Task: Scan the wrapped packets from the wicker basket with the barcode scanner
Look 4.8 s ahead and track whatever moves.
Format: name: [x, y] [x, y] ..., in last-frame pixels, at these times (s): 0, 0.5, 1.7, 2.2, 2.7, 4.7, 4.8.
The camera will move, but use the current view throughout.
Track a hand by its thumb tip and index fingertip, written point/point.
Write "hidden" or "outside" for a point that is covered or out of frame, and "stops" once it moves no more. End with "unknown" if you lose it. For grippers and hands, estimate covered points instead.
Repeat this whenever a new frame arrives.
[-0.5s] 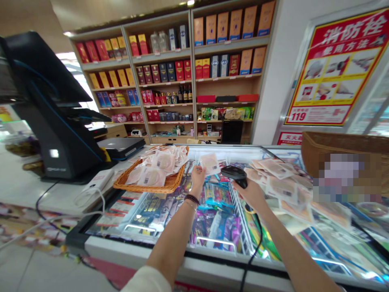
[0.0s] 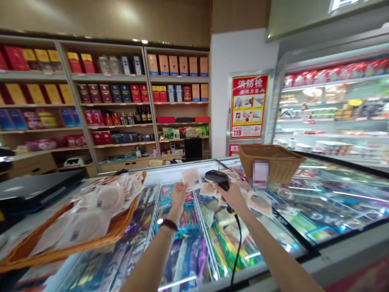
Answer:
black barcode scanner: [218, 178] [241, 182] [168, 191] [170, 190] [188, 182] [237, 177] [243, 179]
white wrapped packet: [191, 178] [208, 190] hidden hidden hidden hidden hidden
white wrapped packet: hidden hidden [119, 203] [121, 200] [157, 175] hidden [216, 173]
left hand: [188, 180]/[183, 185] [225, 194]/[223, 191] [112, 207]/[104, 205] [116, 201]/[109, 206] [159, 180]/[155, 179] unknown
right hand: [216, 185]/[219, 191] [238, 188]/[241, 195] [163, 199]/[168, 203] [165, 199]/[170, 203] [183, 189]/[188, 195] [233, 183]/[237, 191] [238, 185]/[242, 192]

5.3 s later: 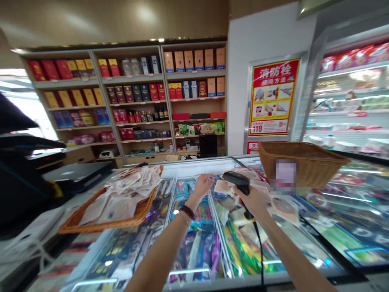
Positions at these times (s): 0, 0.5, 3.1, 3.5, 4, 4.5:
black barcode scanner: [238, 180] [196, 181] [210, 189] [210, 187] [245, 179] [261, 183]
white wrapped packet: hidden hidden hidden [187, 180] [209, 169] [235, 178]
left hand: [214, 180]/[213, 176] [137, 178]/[136, 173] unknown
right hand: [233, 186]/[237, 194] [191, 189]/[196, 195] [207, 196]/[210, 206] [209, 195]/[211, 201] [242, 186]/[246, 193] [259, 190]/[262, 197]

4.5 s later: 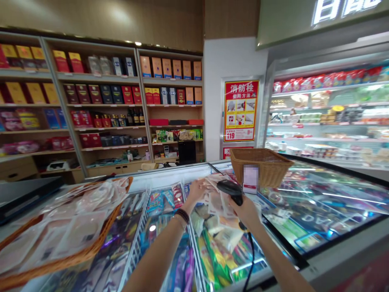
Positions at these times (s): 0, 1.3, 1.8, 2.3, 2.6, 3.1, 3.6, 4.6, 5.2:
black barcode scanner: [231, 189] [157, 202] [173, 192] [179, 198] [178, 200] [179, 200] [205, 182] [184, 189] [164, 199]
white wrapped packet: hidden hidden [139, 183] [158, 196] [156, 196] [157, 196] [177, 180] hidden hidden
right hand: [229, 196]/[232, 203] [154, 212]/[159, 218] [169, 201]/[174, 208] [177, 206]/[181, 214] [177, 209]/[181, 217] [177, 208]/[181, 216] [202, 190]/[205, 196] [181, 197]/[186, 204] [160, 208]/[165, 214]

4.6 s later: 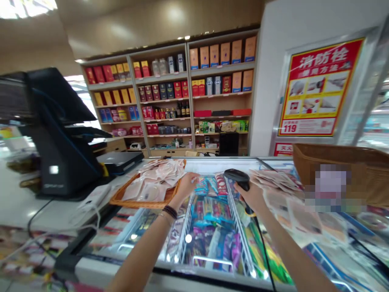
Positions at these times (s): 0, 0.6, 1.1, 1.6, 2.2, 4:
black barcode scanner: [238, 177] [216, 181] [217, 182] [230, 175] [229, 182] [287, 182]
white wrapped packet: hidden [170, 168] [168, 173] [188, 176] [211, 180] hidden
left hand: [196, 179]/[200, 177] [169, 175]/[163, 169] [167, 178]/[163, 178] unknown
right hand: [234, 183]/[238, 191] [213, 188]/[217, 194] [214, 189]/[218, 194] [224, 181]/[229, 190] [226, 189]/[230, 197] [281, 188]/[285, 198]

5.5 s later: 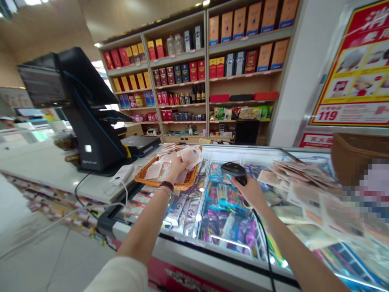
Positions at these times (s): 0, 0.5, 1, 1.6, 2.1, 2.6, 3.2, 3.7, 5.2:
black barcode scanner: [235, 170] [245, 169] [246, 170] [250, 171] [309, 173] [329, 183] [248, 163] [232, 169] [258, 173]
white wrapped packet: [190, 157] [218, 160] [221, 170] [221, 169] [254, 160] hidden hidden hidden hidden
white wrapped packet: hidden hidden hidden hidden hidden hidden hidden [186, 156] [229, 161]
left hand: [189, 162]/[187, 161] [218, 166]/[216, 160] [224, 173]/[222, 170] [224, 171]/[221, 167] [255, 162]/[249, 162] unknown
right hand: [232, 178]/[236, 183] [240, 175]/[244, 183] [242, 176]/[246, 184] [245, 177]/[248, 183] [300, 178]/[301, 188] [318, 187]/[319, 198] [241, 169]/[245, 175] [228, 175]/[231, 181] [252, 178]/[255, 185]

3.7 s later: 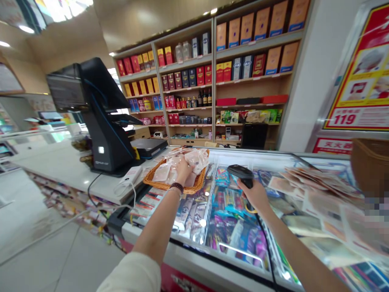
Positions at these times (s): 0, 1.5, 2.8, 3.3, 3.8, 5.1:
black barcode scanner: [241, 174] [269, 179] [271, 181] [335, 193] [321, 189] [240, 176]
white wrapped packet: [193, 159] [238, 166] [237, 167] [280, 157] hidden hidden
left hand: [193, 166]/[186, 158] [238, 170]/[233, 172] [239, 170]/[233, 172] [280, 164]/[275, 165] [265, 170]/[263, 167] [199, 167]/[197, 164]
right hand: [238, 180]/[240, 186] [263, 184]/[266, 191] [267, 187]/[270, 195] [328, 198]/[328, 209] [312, 194]/[314, 205] [236, 184]/[239, 188]

